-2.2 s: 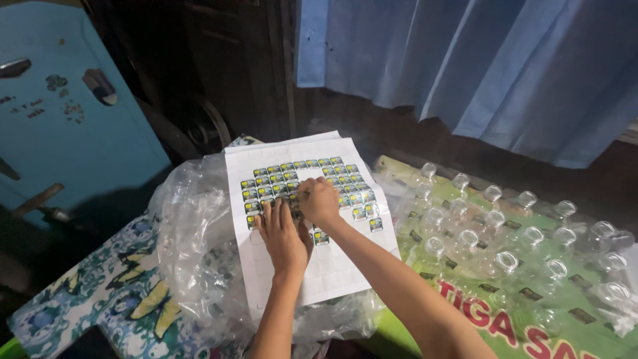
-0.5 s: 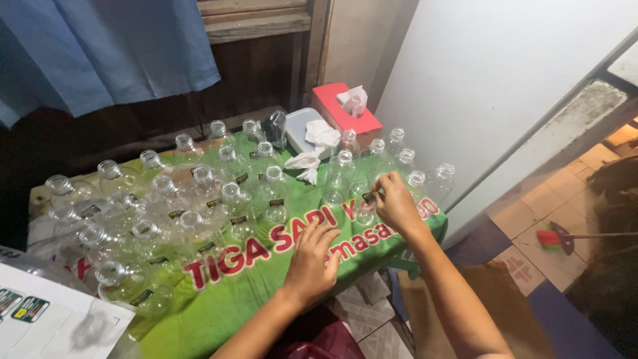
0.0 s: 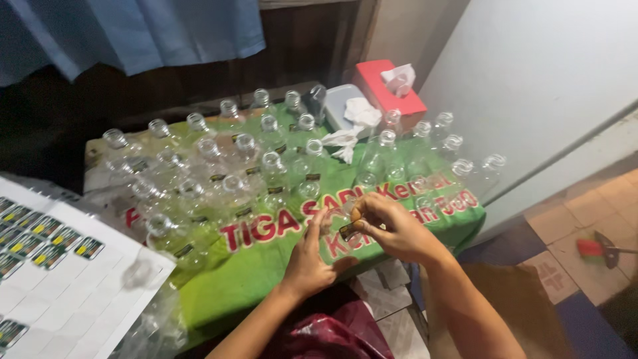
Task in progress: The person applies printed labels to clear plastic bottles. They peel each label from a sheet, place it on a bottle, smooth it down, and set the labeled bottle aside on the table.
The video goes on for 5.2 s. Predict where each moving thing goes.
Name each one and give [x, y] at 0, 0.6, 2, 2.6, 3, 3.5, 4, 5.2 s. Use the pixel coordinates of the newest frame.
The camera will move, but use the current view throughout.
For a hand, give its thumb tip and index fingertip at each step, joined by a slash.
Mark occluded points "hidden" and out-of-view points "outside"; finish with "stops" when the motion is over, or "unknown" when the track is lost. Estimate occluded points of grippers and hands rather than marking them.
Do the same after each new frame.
small dark green and yellow label: [347, 230] [306, 231] [274, 306] stops
clear plastic bottle: [337, 237] [282, 304] [264, 309] stops
left hand: [359, 263]/[324, 206] [259, 289]/[274, 260] [251, 300]/[247, 264] [255, 311]/[246, 265] [257, 310]/[246, 266] [258, 307]/[246, 266] stops
right hand: [355, 225]/[355, 222] [299, 297]/[315, 234] [284, 300]/[287, 284] [284, 303]/[287, 287] [283, 302]/[285, 288] [280, 302]/[284, 289] [280, 301]/[284, 287] [288, 290]/[290, 280]

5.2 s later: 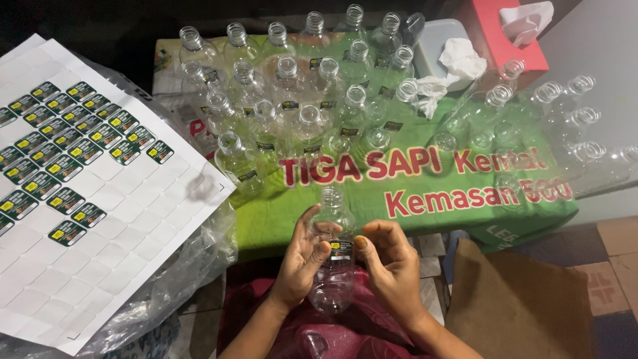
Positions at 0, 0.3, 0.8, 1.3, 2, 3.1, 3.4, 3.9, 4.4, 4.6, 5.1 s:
clear plastic bottle: [331, 251] [331, 251] [332, 252] [334, 252] [332, 246] [381, 170] [394, 161] [403, 148] [404, 141] [400, 141] [395, 137]
left hand: [329, 245]/[321, 205] [326, 242]/[319, 205] [326, 242]/[322, 205] [329, 258]/[324, 204] [320, 255]/[318, 198] [348, 206]/[338, 176] [359, 199]/[352, 168] [369, 194]/[363, 163] stops
right hand: [361, 240]/[364, 231] [364, 238]/[365, 229] [357, 240]/[359, 229] [358, 235]/[359, 227] [351, 255]/[356, 226] [356, 188]/[391, 158] [369, 178]/[412, 153] [379, 164]/[418, 146] [378, 158]/[420, 141] [375, 159]/[415, 141] [369, 159]/[412, 136]

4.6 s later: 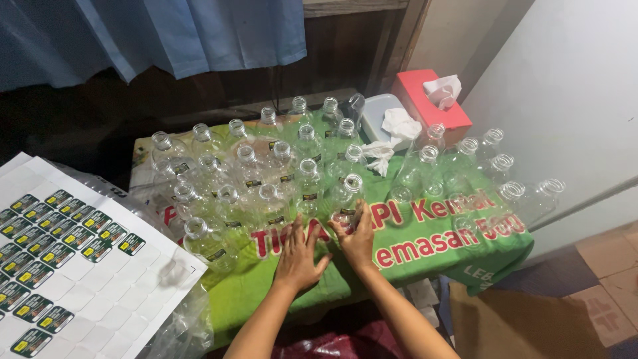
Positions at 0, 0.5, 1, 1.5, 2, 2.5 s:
clear plastic bottle: [415, 177] [415, 177] [415, 177] [415, 177] [413, 182] [405, 235]
left hand: [330, 257]/[315, 224] [330, 256]/[316, 225] [345, 259]/[331, 229] [398, 232]/[387, 200] [399, 220]/[396, 180] [395, 277]/[388, 231]
right hand: [330, 222]/[363, 200] [325, 222]/[359, 196] [358, 238]/[381, 211] [413, 214]/[443, 195] [404, 196]/[439, 179] [391, 247]/[418, 228]

